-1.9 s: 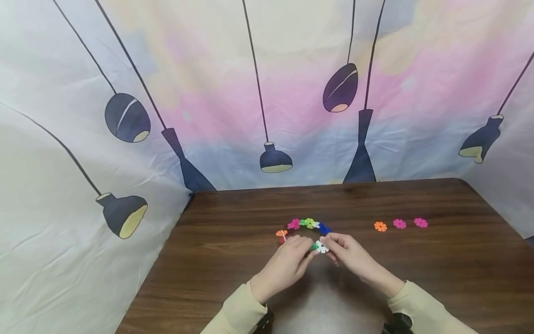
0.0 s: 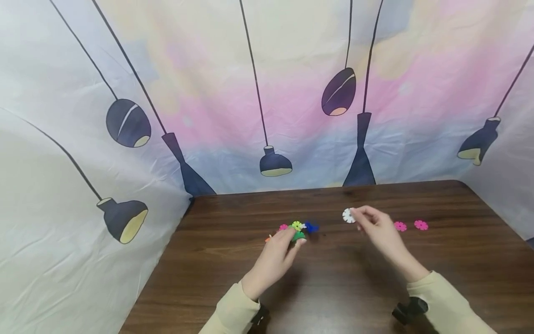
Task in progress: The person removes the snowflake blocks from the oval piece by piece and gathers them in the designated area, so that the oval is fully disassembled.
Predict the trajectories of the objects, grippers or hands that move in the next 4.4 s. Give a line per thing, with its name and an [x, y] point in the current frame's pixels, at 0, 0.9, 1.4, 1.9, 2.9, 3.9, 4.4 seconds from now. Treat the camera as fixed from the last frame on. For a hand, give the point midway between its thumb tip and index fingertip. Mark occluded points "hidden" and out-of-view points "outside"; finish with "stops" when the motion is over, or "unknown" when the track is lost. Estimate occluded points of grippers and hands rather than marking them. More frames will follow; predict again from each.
multicolored chain of snowflake blocks: [292, 232] [294, 231] [294, 230] [298, 233] [302, 237] stops
white snowflake block: [349, 215] [421, 236] [422, 238] stops
green snowflake block: [299, 236] [301, 239] [303, 237] [308, 240] [313, 243] [320, 239] [315, 233]
left hand: [295, 246] [298, 247] [299, 247] [302, 251] [303, 250] [305, 250] [301, 245]
right hand: [347, 215] [422, 236] unknown

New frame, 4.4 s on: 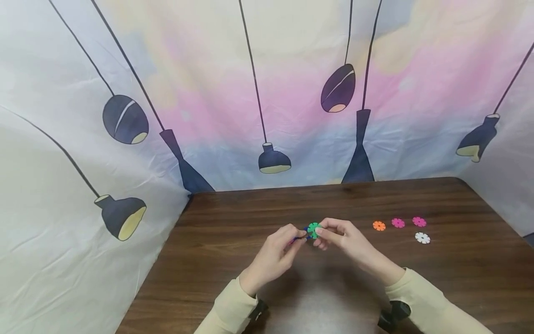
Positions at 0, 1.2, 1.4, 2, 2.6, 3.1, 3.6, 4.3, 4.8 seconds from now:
multicolored chain of snowflake blocks: [302, 237] [307, 238] [299, 241] [298, 241] [295, 242] [295, 241] [293, 242] stops
green snowflake block: [314, 230] [335, 221] [377, 193] [399, 207] [395, 237] stops
blue snowflake block: [299, 238] hidden hidden hidden hidden [297, 250] [299, 251] [303, 257] [305, 259]
left hand: [300, 242] [304, 253] [297, 253] [304, 256] [307, 257] [302, 253] [302, 255] [305, 261] [309, 263]
right hand: [310, 236] [331, 224] [368, 196] [397, 211] [396, 238] [398, 238] [366, 234] [312, 257] [309, 261]

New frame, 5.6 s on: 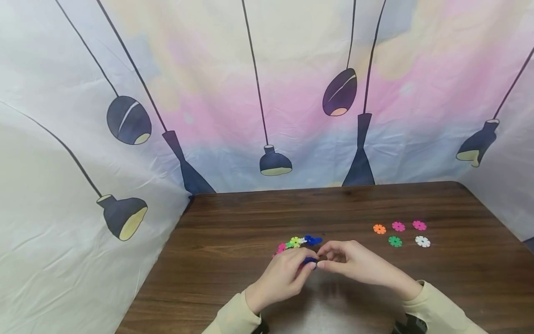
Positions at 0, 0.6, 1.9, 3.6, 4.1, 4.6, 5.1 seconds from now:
dark brown snowflake block: [318, 258] [318, 256] [359, 212] hidden hidden [402, 210] [404, 209]
blue snowflake block: [310, 261] [309, 260] [308, 257] [304, 248] [306, 248] [299, 240] [298, 229]
pink snowflake block: [300, 267] [300, 265] [299, 266] [298, 257] [300, 257] [292, 249] [290, 233]
left hand: [311, 264] [311, 262] [310, 263] [305, 249] [304, 250] [294, 247] [291, 238]
right hand: [313, 263] [313, 260] [353, 212] unknown

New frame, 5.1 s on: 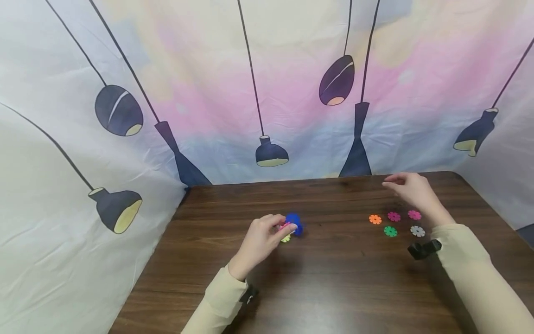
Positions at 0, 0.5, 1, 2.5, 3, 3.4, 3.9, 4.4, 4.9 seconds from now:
multicolored chain of snowflake blocks: [289, 230] [299, 253] [303, 262] [309, 274] [308, 275] [309, 273] [304, 277] [306, 274] [306, 268]
blue snowflake block: [294, 222] [304, 209] [310, 215] [319, 220] [318, 222] [317, 220] [319, 222] [318, 220] [320, 216]
pink snowflake block: [285, 225] [293, 211] [302, 216] [311, 220] [309, 221] [309, 219] [310, 222] [310, 220] [306, 214]
left hand: [286, 231] [296, 214] [298, 216] [304, 221] [303, 222] [302, 221] [304, 224] [304, 220] [299, 215]
right hand: [378, 182] [321, 202] [308, 218] [312, 224] [310, 225] [310, 224] [311, 228] [309, 225] [312, 220]

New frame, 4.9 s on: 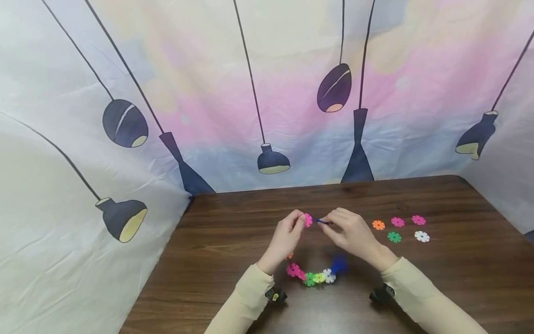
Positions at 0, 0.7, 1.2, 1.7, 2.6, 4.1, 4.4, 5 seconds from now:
multicolored chain of snowflake blocks: [309, 275] [303, 267] [304, 268] [303, 269] [304, 270] [305, 272] [303, 274] [298, 277]
blue snowflake block: [321, 221] [376, 196] [381, 207] stops
pink snowflake block: [307, 220] [299, 215] [299, 216] [300, 216] [303, 216] [315, 220] stops
left hand: [300, 221] [292, 217] [293, 218] [293, 217] [297, 216] [310, 227] [308, 227] [306, 231]
right hand: [313, 226] [373, 195] [381, 209] [383, 212] [358, 190] [313, 220] [316, 220] [318, 225]

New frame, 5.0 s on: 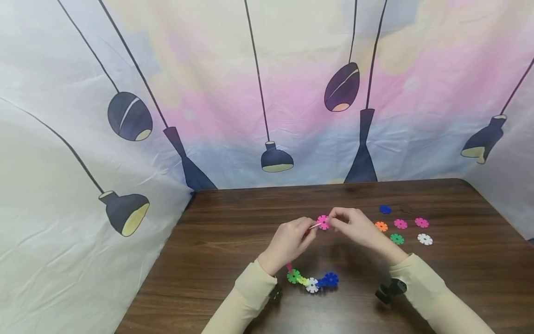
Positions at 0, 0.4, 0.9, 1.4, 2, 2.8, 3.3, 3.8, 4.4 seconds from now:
multicolored chain of snowflake blocks: [300, 276] [300, 278] [302, 278] [300, 273] [308, 262] [309, 257] stops
pink snowflake block: [323, 222] [323, 223] [324, 223] [344, 203] [408, 193] hidden hidden [430, 209] [429, 209]
left hand: [310, 230] [309, 232] [310, 233] [307, 228] [303, 223] stops
right hand: [322, 224] [322, 225] [318, 227] [340, 204] [405, 196] unknown

